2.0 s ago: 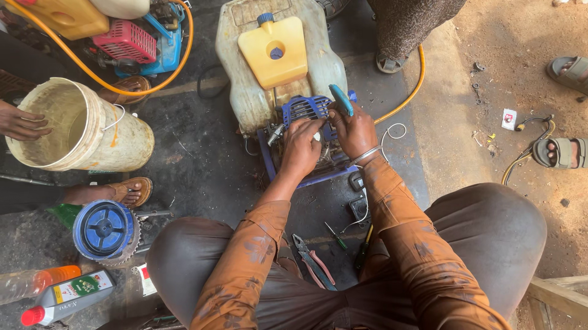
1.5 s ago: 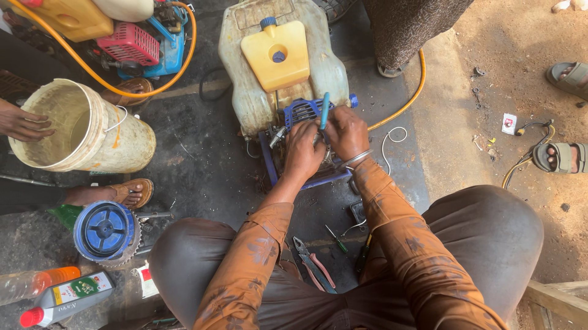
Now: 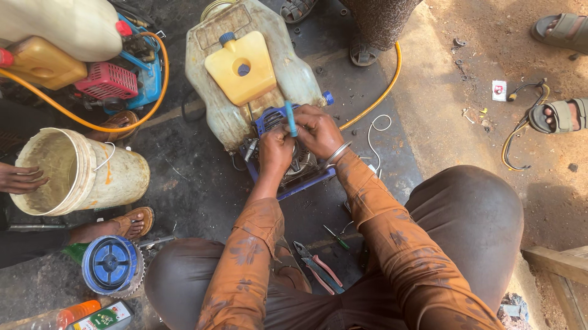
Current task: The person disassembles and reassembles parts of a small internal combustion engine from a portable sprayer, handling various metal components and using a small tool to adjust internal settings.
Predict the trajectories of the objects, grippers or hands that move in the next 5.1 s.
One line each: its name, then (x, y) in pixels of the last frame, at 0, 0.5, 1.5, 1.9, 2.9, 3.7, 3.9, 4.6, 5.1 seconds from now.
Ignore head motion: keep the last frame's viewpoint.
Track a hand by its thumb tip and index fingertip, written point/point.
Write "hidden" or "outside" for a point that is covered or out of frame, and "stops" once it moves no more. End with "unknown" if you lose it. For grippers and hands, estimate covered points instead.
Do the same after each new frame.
left hand: (293, 132)/(294, 126) (290, 131)/(293, 128) (304, 128)/(299, 127) (305, 127)/(300, 126) (304, 127)/(300, 126) (304, 126)/(296, 124) (306, 126)/(295, 123) (245, 173)/(239, 153) (249, 170)/(243, 152)
right hand: (289, 129)/(289, 121) (289, 128)/(290, 118) (302, 128)/(288, 122) (283, 117)/(272, 109) (289, 125)/(279, 112) (289, 115)/(284, 98) (291, 127)/(287, 108) (285, 126)/(278, 108) (282, 130)/(279, 111)

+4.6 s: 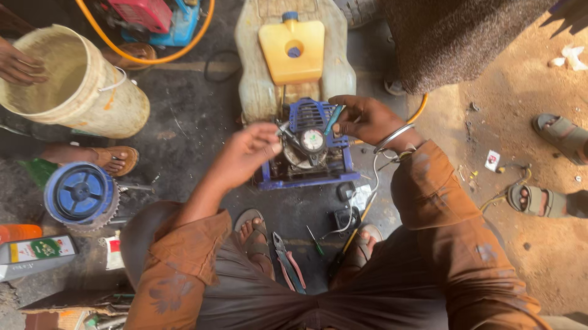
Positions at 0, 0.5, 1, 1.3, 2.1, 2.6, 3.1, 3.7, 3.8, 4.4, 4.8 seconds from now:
T-handle wrench with teal grip: (333, 120) (336, 111) (338, 107) (338, 115) (333, 116) (341, 111) (335, 126) (329, 126) (330, 126) (307, 122) (306, 123)
left hand: (280, 148)/(278, 127) (283, 147)/(280, 128) (287, 150)/(282, 130) (289, 153)/(284, 134) (291, 154)/(285, 134) (294, 154)/(288, 134) (293, 157)/(287, 134) (294, 150)/(295, 123) (293, 145)/(299, 121) (302, 130)/(305, 126) (302, 132)/(302, 127)
right hand: (335, 119)/(333, 100) (332, 121)/(337, 103) (339, 115)/(341, 100) (335, 123)/(335, 107) (334, 124)/(333, 104) (332, 118)/(341, 102) (339, 132)/(335, 107) (334, 117)/(328, 100) (335, 117)/(330, 100) (312, 113)/(306, 95) (310, 118)/(295, 103)

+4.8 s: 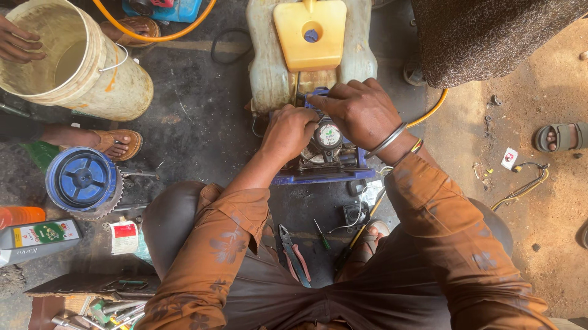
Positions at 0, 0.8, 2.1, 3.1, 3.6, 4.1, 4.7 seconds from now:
T-handle wrench with teal grip: (322, 116) (321, 114) (334, 115) (332, 118) (331, 111) (335, 112) (327, 123)
right hand: (328, 114)/(313, 96) (318, 127)/(317, 119) (316, 122)/(325, 117) (315, 120)/(327, 117) (315, 122)/(331, 116) (335, 127)/(337, 97) (328, 115)/(324, 99)

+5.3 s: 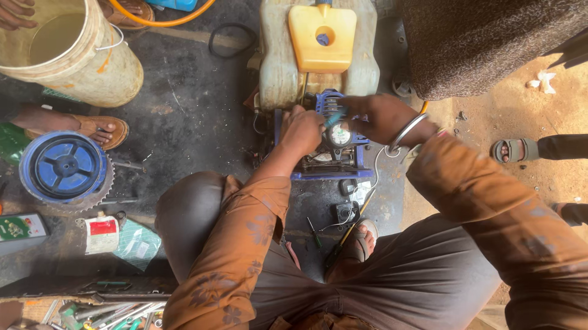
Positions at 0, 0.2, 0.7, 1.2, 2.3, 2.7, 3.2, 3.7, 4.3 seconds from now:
left hand: (321, 127)/(324, 125) (319, 127)/(324, 123) (317, 129)/(326, 121) (320, 134)/(326, 120) (334, 130)/(330, 129) (333, 129)/(328, 128) (332, 127)/(331, 125) (328, 126)/(328, 126) (326, 129)/(323, 128)
right hand: (341, 120)/(338, 104) (340, 117)/(341, 104) (338, 119)/(336, 98) (344, 116)/(335, 94) (358, 115)/(335, 105) (343, 121)/(326, 106) (338, 114)/(342, 111) (350, 123)/(342, 123) (331, 127)/(326, 125)

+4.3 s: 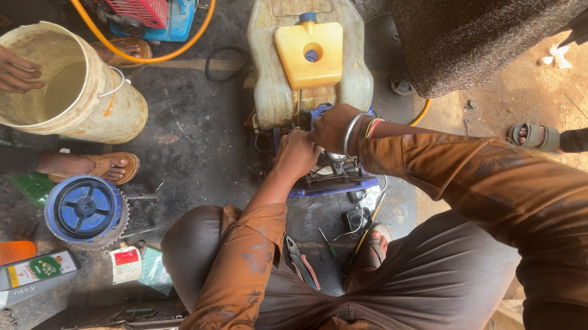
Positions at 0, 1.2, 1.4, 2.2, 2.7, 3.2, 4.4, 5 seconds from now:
T-handle wrench with teal grip: hidden (333, 143) (336, 124) hidden hidden hidden hidden hidden
left hand: (320, 143)/(317, 142) (321, 145)/(323, 144) (324, 144)/(324, 141) (322, 145)/(323, 141) (317, 151)/(320, 145) (325, 145)/(321, 141) (356, 163)/(360, 153) (347, 160)/(355, 143)
right hand: (324, 142)/(320, 140) (331, 128)/(334, 104) (330, 126)/(339, 100) (350, 147)/(326, 141) (325, 156)/(312, 146) (323, 147)/(321, 138) (358, 157)/(352, 145) (354, 175)/(351, 166)

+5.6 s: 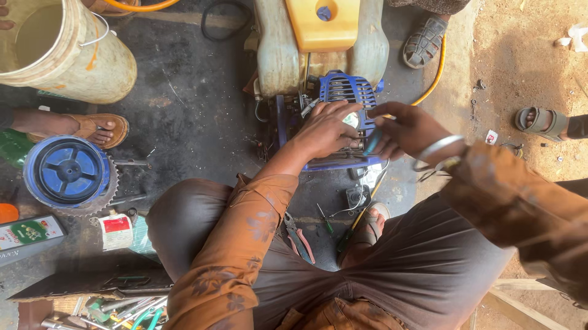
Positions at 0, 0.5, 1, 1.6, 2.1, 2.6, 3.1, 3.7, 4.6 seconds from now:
T-handle wrench with teal grip: (372, 141) (364, 138) (363, 134) (363, 130) (367, 129) hidden hidden hidden (358, 140)
left hand: (355, 148)/(355, 141) (353, 147)/(355, 139) (351, 146)/(353, 139) (352, 141)/(355, 135) (352, 137)/(357, 117) (346, 141)/(350, 137) stops
right hand: (376, 119)/(367, 110) (366, 136)/(366, 111) (367, 118)/(366, 123) (365, 131)/(368, 137) (379, 135)/(370, 134) (366, 140)/(357, 136) (361, 139)/(355, 138) (349, 147)/(375, 96) (375, 150)/(365, 144)

